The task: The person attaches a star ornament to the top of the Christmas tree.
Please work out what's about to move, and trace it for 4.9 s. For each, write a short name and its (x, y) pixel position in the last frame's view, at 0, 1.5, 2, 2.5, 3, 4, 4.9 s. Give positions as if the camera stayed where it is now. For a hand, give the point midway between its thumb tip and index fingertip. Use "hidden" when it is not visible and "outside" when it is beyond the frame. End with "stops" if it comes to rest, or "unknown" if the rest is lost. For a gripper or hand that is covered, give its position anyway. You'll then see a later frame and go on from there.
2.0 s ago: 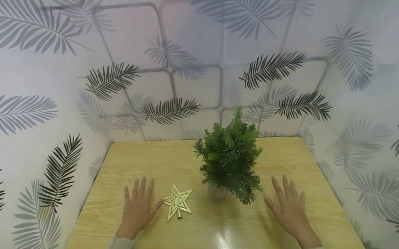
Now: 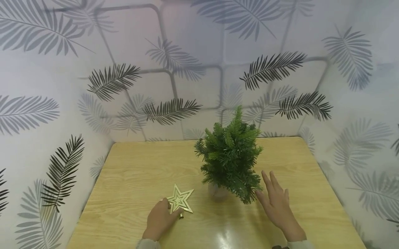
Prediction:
gold star tree topper: (179, 200) (180, 196) (171, 188) (170, 182) (167, 181) (170, 176) (170, 164)
left hand: (180, 202) (181, 203) (176, 197) (178, 193) (176, 191) (179, 189) (180, 179)

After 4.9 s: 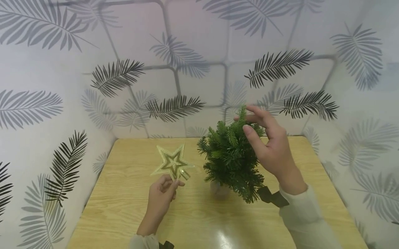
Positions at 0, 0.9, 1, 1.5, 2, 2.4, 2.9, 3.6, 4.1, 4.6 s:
gold star tree topper: (173, 162) (174, 139) (174, 137) (173, 121) (184, 103) (192, 93) (206, 82) (223, 77) (232, 80) (240, 85)
left hand: (182, 177) (184, 157) (184, 155) (186, 144) (193, 129) (202, 119) (212, 112) (222, 110) (222, 111) (229, 111)
right hand: (243, 118) (232, 129) stops

